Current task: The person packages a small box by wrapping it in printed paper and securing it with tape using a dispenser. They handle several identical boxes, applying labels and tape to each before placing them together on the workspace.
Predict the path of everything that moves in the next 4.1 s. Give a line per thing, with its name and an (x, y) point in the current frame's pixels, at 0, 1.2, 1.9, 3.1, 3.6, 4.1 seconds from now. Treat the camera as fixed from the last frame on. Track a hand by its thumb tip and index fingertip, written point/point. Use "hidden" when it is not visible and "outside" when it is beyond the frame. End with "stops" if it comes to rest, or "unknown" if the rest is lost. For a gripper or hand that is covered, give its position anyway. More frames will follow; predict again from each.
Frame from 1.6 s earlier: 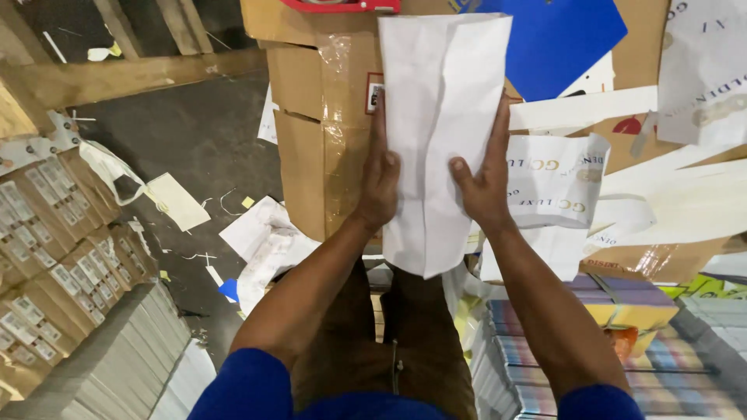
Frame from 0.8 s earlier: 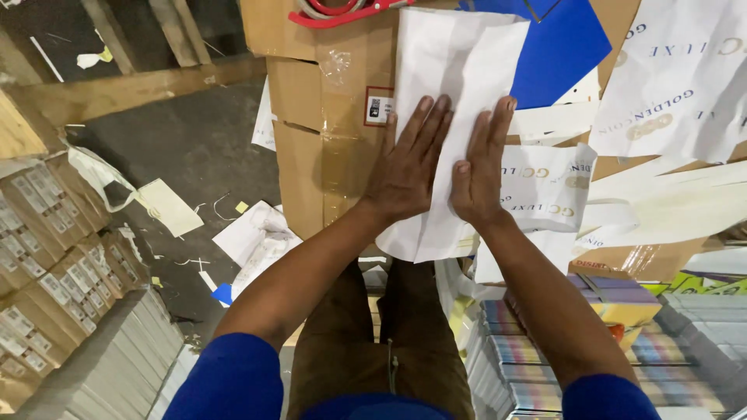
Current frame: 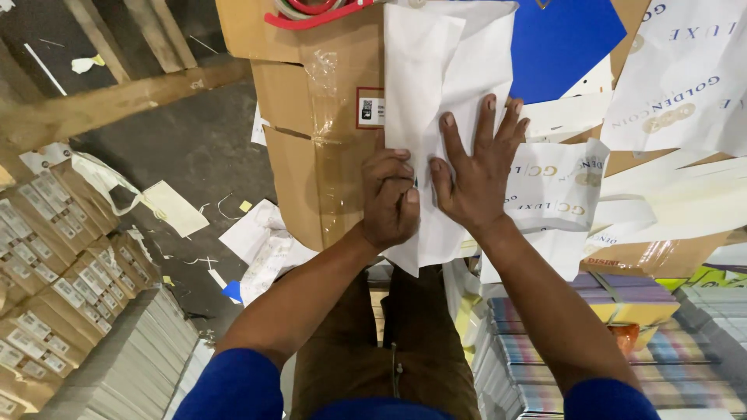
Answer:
white paper-wrapped package: (444, 134) (435, 141) (429, 140) (426, 137) (424, 142) (439, 168)
red tape dispenser: (315, 9) (315, 9) (315, 9) (315, 9) (332, 17) (471, 204)
left hand: (413, 190)/(413, 192) (412, 180)/(431, 161) (418, 169)/(415, 124) (415, 179)/(428, 117) (379, 168)/(392, 134) (434, 205)/(457, 110)
right hand: (431, 158)/(438, 114) (444, 122)/(447, 122) (439, 132)/(464, 91) (422, 144)/(457, 88) (323, 12)/(352, 39) (482, 194)/(507, 163)

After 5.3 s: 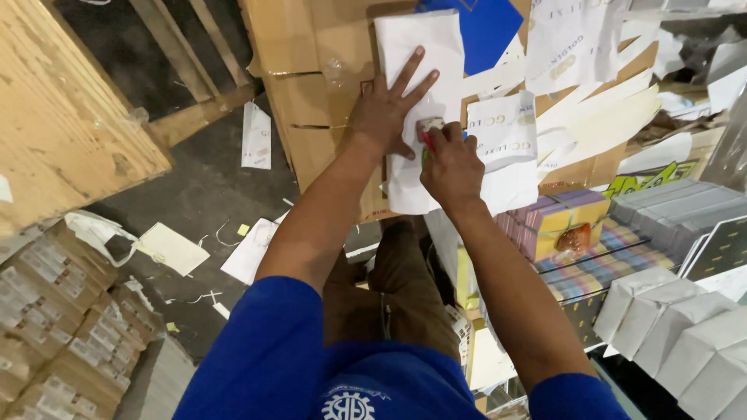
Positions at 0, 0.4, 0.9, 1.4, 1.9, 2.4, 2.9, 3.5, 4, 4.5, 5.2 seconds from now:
white paper-wrapped package: (420, 111) (418, 112) (420, 108) (415, 104) (405, 88) (397, 101) (395, 110) (394, 126) (390, 126) (391, 151) (394, 156)
red tape dispenser: (433, 135) (422, 193) (424, 182) (521, 71) (501, 47) stops
left hand: (403, 156)/(437, 72) (422, 158)/(432, 64) (399, 130)/(430, 72) (425, 145)/(415, 58) (381, 73)/(363, 19) (370, 29)/(362, 44) (371, 43)/(360, 48) (397, 90)/(377, 64) (377, 66)/(368, 58) (380, 76)/(365, 56) (380, 73)/(379, 71)
right hand: (435, 158)/(431, 138) (420, 206)/(424, 188) (431, 173)/(425, 171) (533, 69)/(536, 48) (429, 59)/(450, 16) (416, 26)/(421, 36) (403, 45)/(407, 38) (395, 73)/(400, 50) (383, 29)/(384, 27) (393, 56)/(394, 52) (404, 68)/(400, 59)

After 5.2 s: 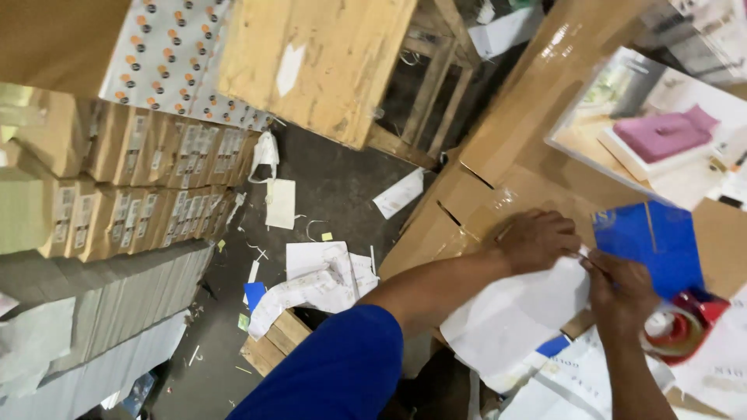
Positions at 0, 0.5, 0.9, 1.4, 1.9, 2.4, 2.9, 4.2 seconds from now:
white paper-wrapped package: (522, 313) (549, 302) (557, 297) (547, 304) (549, 313) (546, 308) (541, 311) (555, 284)
red tape dispenser: (679, 327) (679, 327) (699, 327) (632, 274) (579, 293) (591, 321) (596, 312) outside
left hand: (571, 255)/(570, 253) (549, 291)/(583, 260) (551, 295)/(593, 261) (551, 302)/(589, 271) (556, 312)/(587, 283) (552, 311)/(595, 286) (549, 303)/(575, 281) (515, 277)/(512, 254)
right hand: (590, 268)/(595, 261) (618, 292)/(628, 277) (707, 337)/(730, 341) (641, 256)/(632, 249) (589, 309)/(602, 289) (593, 312)/(592, 310) (582, 290)/(590, 288) (682, 328)/(687, 327)

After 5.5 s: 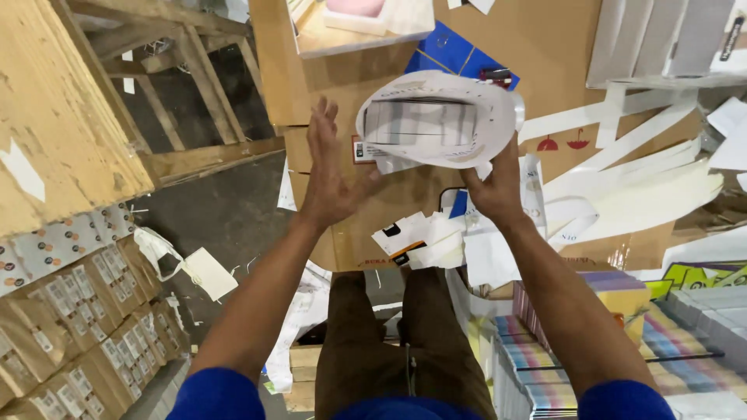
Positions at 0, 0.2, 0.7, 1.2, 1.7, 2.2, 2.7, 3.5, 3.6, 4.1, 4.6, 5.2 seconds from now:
white paper-wrapped package: (434, 126) (443, 137) (430, 144) (427, 144) (426, 150) (421, 153) (411, 151) (415, 137) (416, 143) (421, 149) (418, 149) (420, 142)
left hand: (378, 169)/(328, 109) (386, 157)/(377, 117) (393, 154)/(400, 135) (392, 167)/(394, 149) (394, 165)/(385, 123) (387, 169)/(389, 146) (403, 179)/(402, 163) (405, 166)/(401, 152) (404, 169)/(404, 157) (392, 166)/(391, 173) (390, 157)/(401, 151) (402, 163)/(406, 162)
right hand: (460, 162)/(478, 121) (462, 157)/(475, 126) (462, 152)/(460, 140) (462, 172)/(451, 151) (434, 145)/(437, 110) (436, 146)/(436, 109) (422, 144)/(421, 131) (437, 167)/(439, 154) (441, 173)/(435, 156) (436, 170)/(445, 166) (425, 189)/(441, 163) (425, 187)/(440, 163)

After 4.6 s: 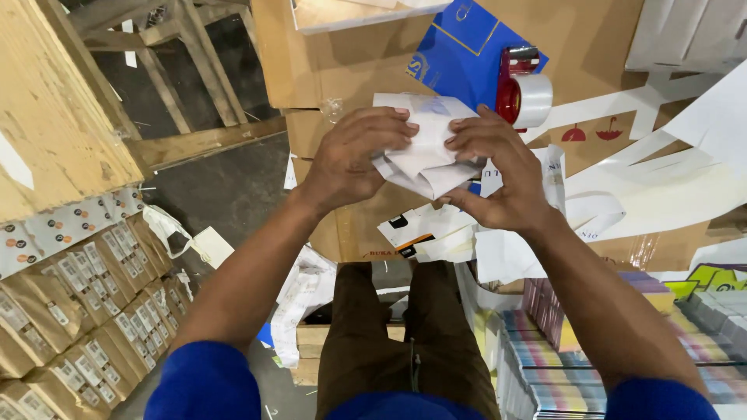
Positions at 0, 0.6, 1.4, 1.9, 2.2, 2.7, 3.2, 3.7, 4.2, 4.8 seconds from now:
white paper-wrapped package: (427, 142) (431, 135) (425, 162) (427, 158) (428, 151) (428, 152) (423, 150) (422, 153) (379, 122) (402, 141)
red tape dispenser: (524, 91) (524, 91) (524, 91) (524, 91) (524, 91) (524, 91) (524, 91) (524, 91) (524, 91) (512, 116)
left hand: (397, 151)/(409, 145) (411, 158)/(415, 156) (407, 223)/(420, 209) (417, 201)/(419, 186) (420, 177)/(416, 173) (428, 178)/(423, 162) (430, 190)/(429, 160) (414, 146)/(419, 132) (393, 162)/(353, 125) (399, 162)/(372, 132)
right hand: (434, 186)/(452, 158) (435, 184)/(451, 158) (451, 222)/(426, 217) (441, 193)/(437, 197) (442, 179)/(448, 182) (441, 155)/(456, 169) (428, 202)/(441, 159) (419, 183)/(448, 156) (388, 200)/(406, 167) (514, 111)/(526, 99)

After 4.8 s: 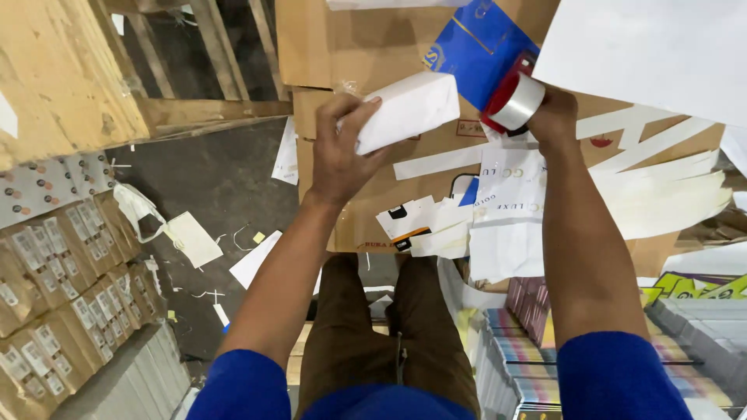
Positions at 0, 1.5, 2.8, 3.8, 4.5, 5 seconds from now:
white paper-wrapped package: (406, 112) (421, 75) (392, 138) (323, 100) (383, 124) (385, 119)
red tape dispenser: (514, 99) (413, 204) (508, 138) (497, 109) stops
printed card with teal bed picture: hidden hidden hidden (495, 335) (383, 131) (383, 125)
left hand: (404, 132)/(381, 94) (406, 113)/(373, 63) (378, 153)/(380, 84) (281, 119)/(258, 89) (333, 106)/(323, 88) (344, 104)/(336, 85)
right hand: (512, 97)/(525, 86) (429, 208)/(426, 170) (504, 135)/(525, 123) (460, 347)/(460, 353) (413, 164)/(438, 151) (415, 157)/(435, 140)

